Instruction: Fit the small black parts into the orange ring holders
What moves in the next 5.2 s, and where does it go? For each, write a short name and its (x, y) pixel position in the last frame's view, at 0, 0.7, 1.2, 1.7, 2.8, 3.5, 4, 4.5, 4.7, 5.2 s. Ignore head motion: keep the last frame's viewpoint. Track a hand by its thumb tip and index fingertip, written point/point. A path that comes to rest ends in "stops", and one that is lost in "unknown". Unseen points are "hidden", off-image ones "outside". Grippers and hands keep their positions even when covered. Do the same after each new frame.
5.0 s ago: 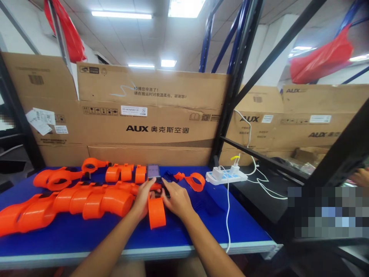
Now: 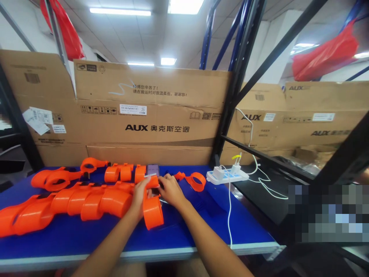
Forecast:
orange ring holder: (153, 208) (158, 214) (154, 212) (157, 209) (163, 205) (171, 177) (187, 161) (183, 166) stops
left hand: (150, 175)/(152, 185) (160, 182)/(160, 186) (157, 180)/(157, 185) unknown
right hand: (158, 183)/(155, 180) (163, 179)/(161, 180) (167, 176)/(167, 178) (170, 182)/(169, 183) (174, 178)/(170, 178) (173, 177)/(175, 165) (186, 156)/(194, 155) (184, 158)/(190, 160) (185, 155)/(187, 153) (166, 173)/(162, 174)

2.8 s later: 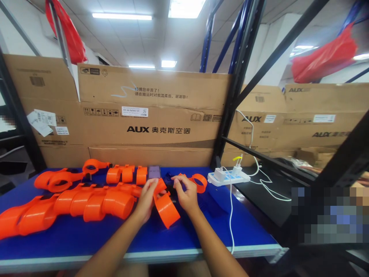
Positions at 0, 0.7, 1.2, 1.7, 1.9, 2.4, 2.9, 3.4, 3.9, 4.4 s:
orange ring holder: (165, 206) (174, 180) (189, 163) (186, 169) stops
orange ring holder: (38, 216) (38, 216) (38, 216) (38, 216) (38, 216) (38, 216) (38, 216) (38, 216) (54, 208) (67, 201)
left hand: (159, 179)/(159, 181) (164, 182)/(167, 183) (169, 187)/(174, 192) (172, 189)/(176, 195) (174, 191)/(178, 198) (142, 194)/(147, 186) (85, 216)/(94, 190) (87, 211)/(93, 192) (73, 215)/(85, 190) (80, 208)/(87, 188)
right hand: (176, 179)/(172, 180) (175, 178)/(177, 167) (188, 158)/(195, 157) (186, 160)/(191, 162) (187, 156)/(189, 155) (168, 175)/(164, 176) (163, 179)/(160, 180) (142, 197)/(137, 199) (138, 202)/(134, 205) (132, 203)/(130, 191)

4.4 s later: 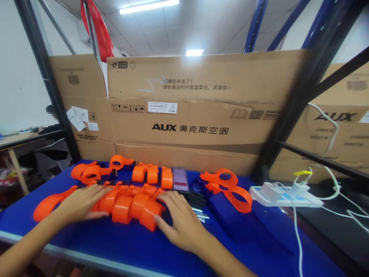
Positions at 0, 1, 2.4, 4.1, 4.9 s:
orange ring holder: (150, 211) (139, 214) (189, 212) (190, 224) (184, 220)
orange ring holder: (95, 198) (106, 184) (149, 219) (149, 212) (149, 212)
left hand: (106, 207)/(113, 187) (104, 194)/(110, 170) (164, 236)/(168, 194) (191, 189)/(191, 186) (182, 184)/(184, 192)
right hand: (158, 215)/(156, 200) (137, 230)/(136, 201) (197, 184)/(194, 180) (200, 198)/(203, 203) (196, 196)/(197, 200)

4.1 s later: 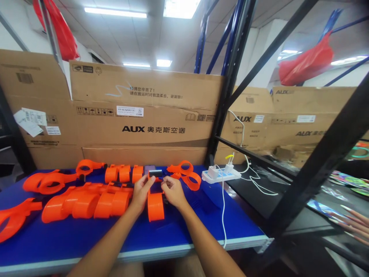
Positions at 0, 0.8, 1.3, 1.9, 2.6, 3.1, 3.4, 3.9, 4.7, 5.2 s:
orange ring holder: (155, 204) (150, 202) (150, 202) (153, 206) (155, 206) (156, 211) (156, 211) (154, 209) (155, 212) (154, 214)
left hand: (155, 176)/(156, 175) (147, 173)/(150, 181) (147, 173)/(149, 181) (151, 176)/(151, 185) (154, 176)/(154, 180) (158, 178)/(156, 183) (159, 178)/(157, 183) (154, 176)/(152, 185) (158, 178)/(156, 188) (158, 178)/(157, 185)
right hand: (163, 183)/(165, 186) (160, 182)/(161, 186) (178, 170)/(178, 164) (185, 183)/(182, 179) (159, 182)/(158, 172) (162, 186)/(159, 173) (163, 185)/(159, 174) (163, 187)/(157, 176) (163, 189)/(159, 176) (162, 188)/(160, 179)

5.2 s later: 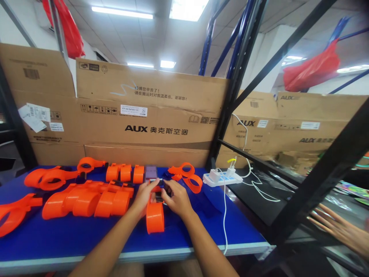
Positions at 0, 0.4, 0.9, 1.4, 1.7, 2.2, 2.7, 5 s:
orange ring holder: (155, 215) (150, 210) (152, 209) (153, 211) (158, 204) (141, 197) (147, 201) hidden
left hand: (159, 179)/(158, 186) (153, 174)/(157, 184) (152, 173)/(159, 184) (153, 175)/(154, 186) (157, 179)/(155, 178) (141, 172)/(141, 180) (150, 176)/(148, 179) unknown
right hand: (164, 189)/(161, 180) (176, 177)/(173, 184) (174, 171)/(172, 173) (158, 185)/(154, 176) (166, 179)/(163, 173) (160, 191)/(157, 186) (161, 185)/(158, 184) (164, 197)/(162, 198)

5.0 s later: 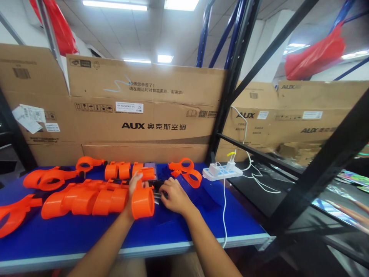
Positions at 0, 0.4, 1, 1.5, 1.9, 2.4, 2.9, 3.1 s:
orange ring holder: hidden (154, 195) (172, 177) (162, 183) (136, 200) (127, 199) (119, 199) (119, 199)
orange ring holder: (118, 199) (118, 199) (118, 199) (121, 198) (108, 177) (130, 192) (157, 196) (156, 200)
right hand: (163, 193)/(161, 195) (162, 189)/(158, 178) (178, 178)/(176, 168) (167, 184)/(165, 172) (137, 195)/(140, 190) (150, 184)/(148, 177) (161, 176)/(160, 172) (160, 177)/(159, 176)

